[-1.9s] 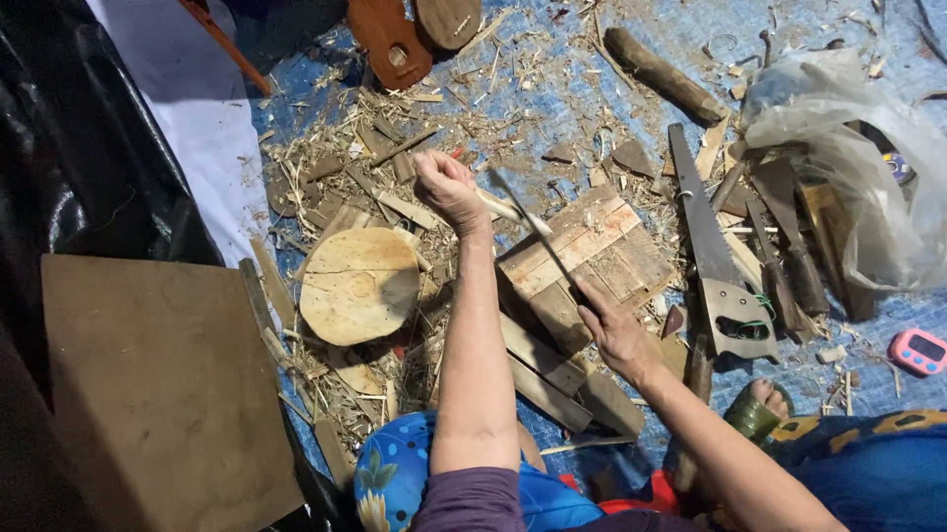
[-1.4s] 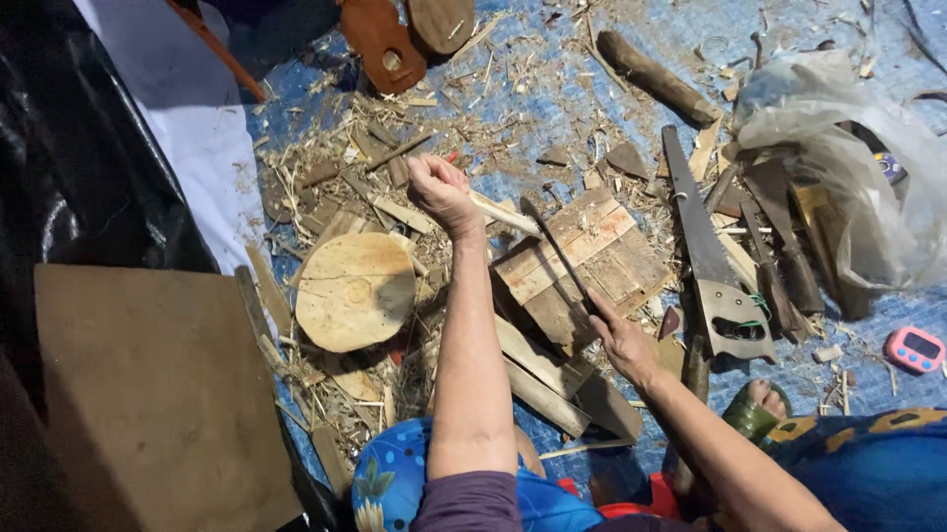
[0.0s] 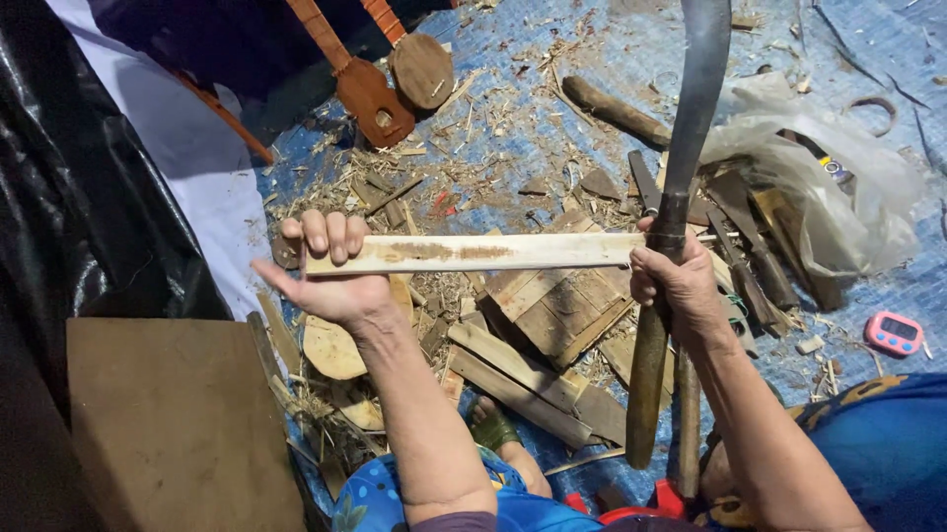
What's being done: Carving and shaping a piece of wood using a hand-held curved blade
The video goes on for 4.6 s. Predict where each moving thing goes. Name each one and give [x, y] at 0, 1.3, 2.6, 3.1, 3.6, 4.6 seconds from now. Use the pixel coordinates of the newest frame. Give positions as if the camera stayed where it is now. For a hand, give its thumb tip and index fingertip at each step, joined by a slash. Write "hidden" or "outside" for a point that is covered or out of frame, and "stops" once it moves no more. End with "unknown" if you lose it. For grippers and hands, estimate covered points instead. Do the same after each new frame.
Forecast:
pale flat wooden slat: [473, 253] [474, 224] [464, 230] [463, 229] [468, 233] [441, 297]
curved billhook with wooden handle: [670, 222] [568, 297] [560, 311] [563, 307] [578, 310] [594, 301]
left hand: [252, 257]/[289, 241] [412, 189]/[440, 199] [407, 195]/[433, 206] [401, 196]/[426, 207] [405, 193]/[431, 210] [396, 181]/[420, 184]
right hand: [638, 248]/[645, 221] [570, 318]/[566, 287] [566, 331]/[562, 302] [567, 328]/[563, 299] [583, 335]/[576, 302] [602, 322]/[595, 290]

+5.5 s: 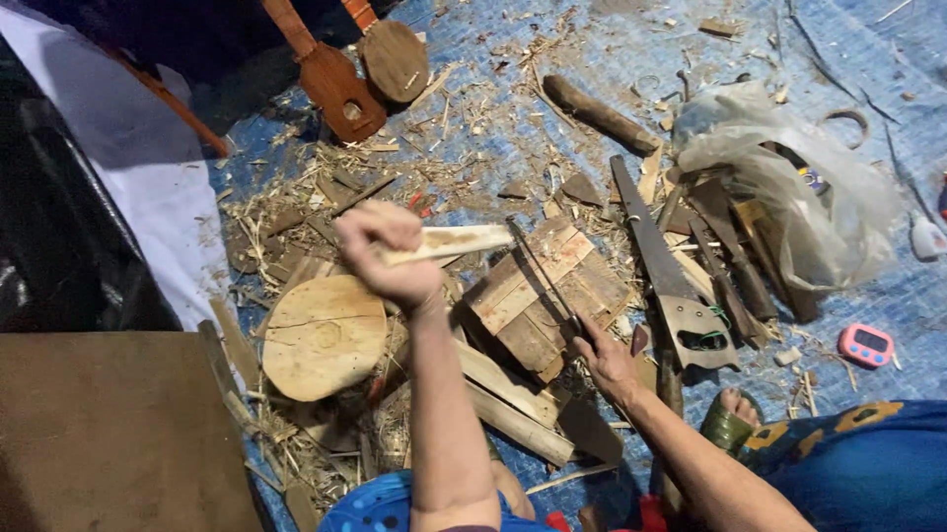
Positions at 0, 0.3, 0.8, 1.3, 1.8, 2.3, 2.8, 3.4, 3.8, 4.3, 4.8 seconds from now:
pale flat wooden slat: [444, 241] [472, 241] [472, 228] [470, 219] [471, 223] [470, 225] [463, 220] [473, 231] [469, 228] [462, 225] [465, 234]
curved billhook with wooden handle: [574, 321] [564, 315] [563, 304] [560, 315] [564, 320] [561, 318] [563, 327] [563, 318] [558, 314] [553, 299] [551, 302]
left hand: [339, 229]/[387, 242] [388, 206]/[422, 227] [388, 175]/[419, 195] [401, 164]/[433, 187] [398, 169]/[432, 191] [397, 166]/[436, 194] [387, 163]/[419, 188] [407, 163]/[436, 186] [393, 164]/[428, 187] [381, 166]/[418, 185] [388, 165]/[424, 190]
right hand: [576, 341]/[577, 310] [565, 334]/[566, 304] [564, 325]/[562, 289] [562, 335]/[558, 305] [564, 332]/[561, 309] [562, 331]/[559, 305] [566, 339]/[559, 309] [567, 337]/[561, 309] [564, 331]/[556, 304] [560, 321]/[555, 290] [555, 318]/[551, 285]

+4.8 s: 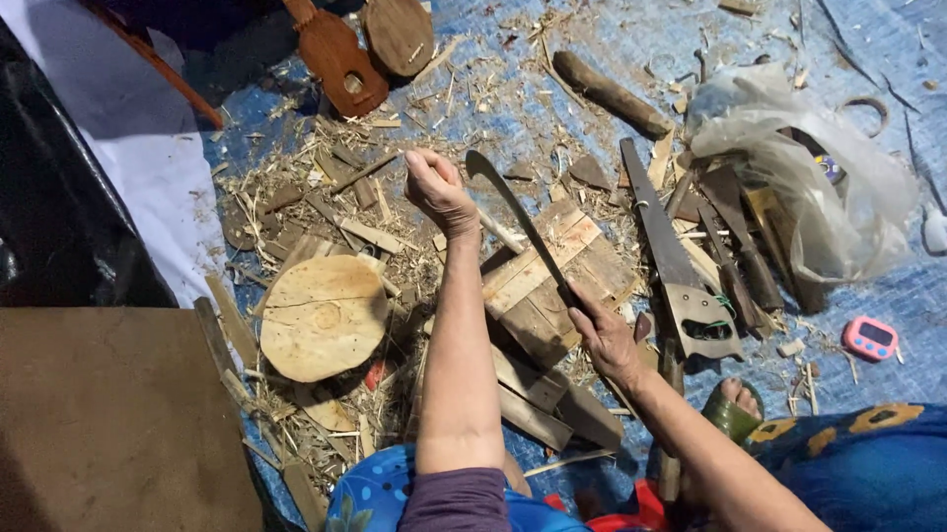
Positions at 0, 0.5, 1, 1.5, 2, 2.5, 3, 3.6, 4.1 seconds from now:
pale flat wooden slat: [484, 222] [481, 220] [476, 223] [472, 220] [442, 240] [500, 270] [485, 276] [453, 247] [475, 244]
curved billhook with wooden handle: [568, 294] [567, 316] [567, 313] [562, 301] [588, 290] [680, 244] [662, 261] [592, 283] [572, 314]
left hand: [409, 149]/[445, 176] [412, 158]/[445, 186] [404, 164]/[437, 190] [397, 162]/[432, 189] [337, 197]/[377, 214] [292, 246]/[332, 271] [389, 274]/[418, 238] [444, 214]/[444, 217] [462, 193]/[452, 202]
right hand: [572, 310]/[569, 277] [571, 332]/[565, 304] [572, 330]/[566, 305] [563, 317]/[558, 287] [578, 302]/[580, 282] [653, 268]/[655, 239] [638, 281]/[638, 258] [586, 299]/[592, 279] [572, 337]/[568, 302]

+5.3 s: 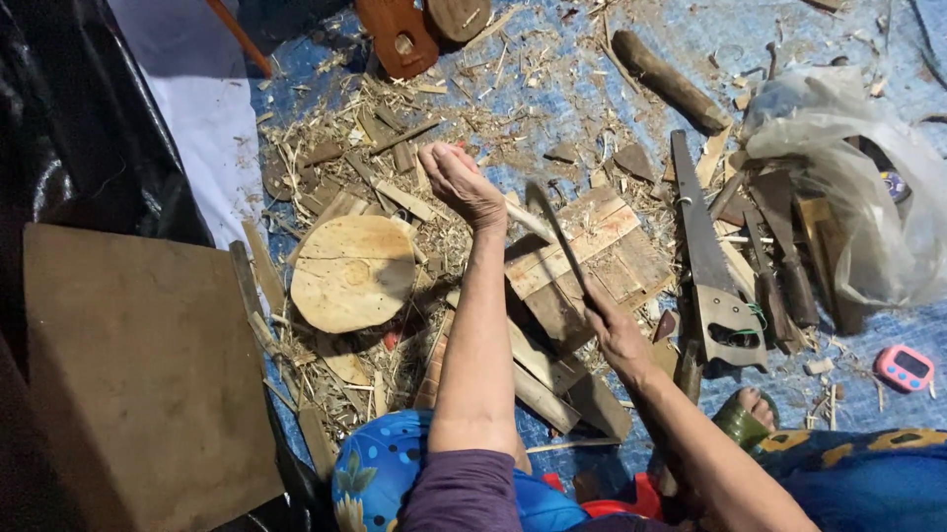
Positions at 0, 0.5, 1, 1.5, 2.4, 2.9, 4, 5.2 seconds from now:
left hand: [447, 146]/[461, 143] [458, 139]/[474, 145] [446, 147]/[468, 152] [446, 149]/[466, 152] [455, 146]/[489, 164] [440, 144]/[476, 162] [431, 132]/[466, 150] [426, 138]/[462, 159]

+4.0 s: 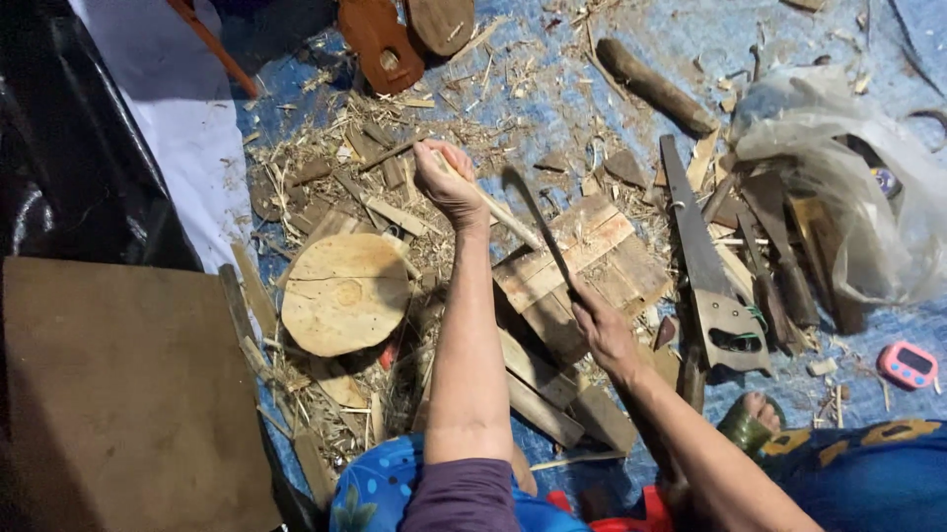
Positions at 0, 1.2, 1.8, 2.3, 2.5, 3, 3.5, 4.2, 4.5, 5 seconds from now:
pale flat wooden slat: [493, 205] [488, 204] [484, 202] [487, 206] [490, 204] [498, 201] [498, 203] [494, 199] [506, 188] [508, 189]
curved billhook with wooden handle: [574, 293] [576, 303] [568, 304] [584, 307] [603, 295] [587, 298] [592, 288] [583, 295] [582, 273] [594, 275]
left hand: [415, 143]/[451, 160] [410, 149]/[447, 169] [415, 149]/[451, 169] [409, 149]/[450, 170] [417, 148]/[454, 169] [428, 162]/[462, 181] [411, 164]/[448, 182] [404, 160]/[440, 174] [418, 136]/[457, 151] [426, 134]/[465, 151]
right hand: [577, 307]/[571, 275] [580, 321]/[574, 292] [569, 326]/[563, 296] [587, 327]/[582, 300] [596, 312]/[598, 281] [588, 325]/[582, 291] [595, 314]/[592, 286] [586, 316]/[580, 286] [583, 296]/[579, 264] [593, 290]/[589, 259]

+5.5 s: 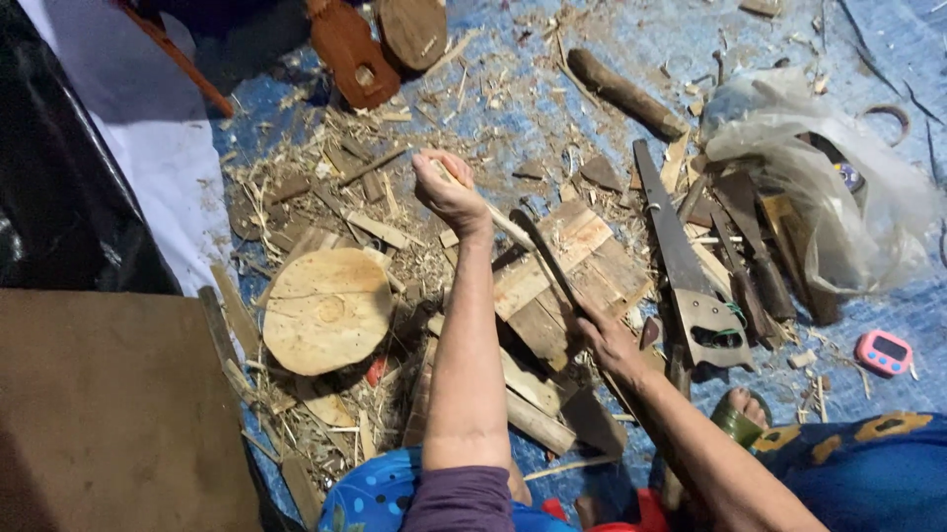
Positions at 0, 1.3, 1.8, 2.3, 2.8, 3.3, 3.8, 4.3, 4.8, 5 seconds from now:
pale flat wooden slat: [488, 208] [500, 218] [490, 214] [485, 213] [475, 209] [474, 209] [469, 216] [472, 220] stops
curved billhook with wooden handle: [577, 307] [572, 316] [571, 303] [563, 306] [566, 303] [561, 294] [559, 310] [560, 301] [557, 316] [559, 308]
left hand: [412, 155]/[454, 172] [435, 150]/[474, 170] [420, 152]/[461, 171] [411, 156]/[453, 176] [398, 155]/[440, 175] [394, 163]/[435, 180] [392, 164]/[434, 181] [393, 170]/[435, 183] [403, 167]/[442, 177] [397, 170]/[438, 185]
right hand: [579, 324]/[573, 300] [574, 333]/[567, 302] [571, 318]/[564, 285] [563, 322]/[556, 293] [569, 321]/[563, 290] [563, 312]/[557, 281] [562, 322]/[553, 291] [562, 324]/[556, 292] [557, 333]/[550, 304] [562, 325]/[555, 292]

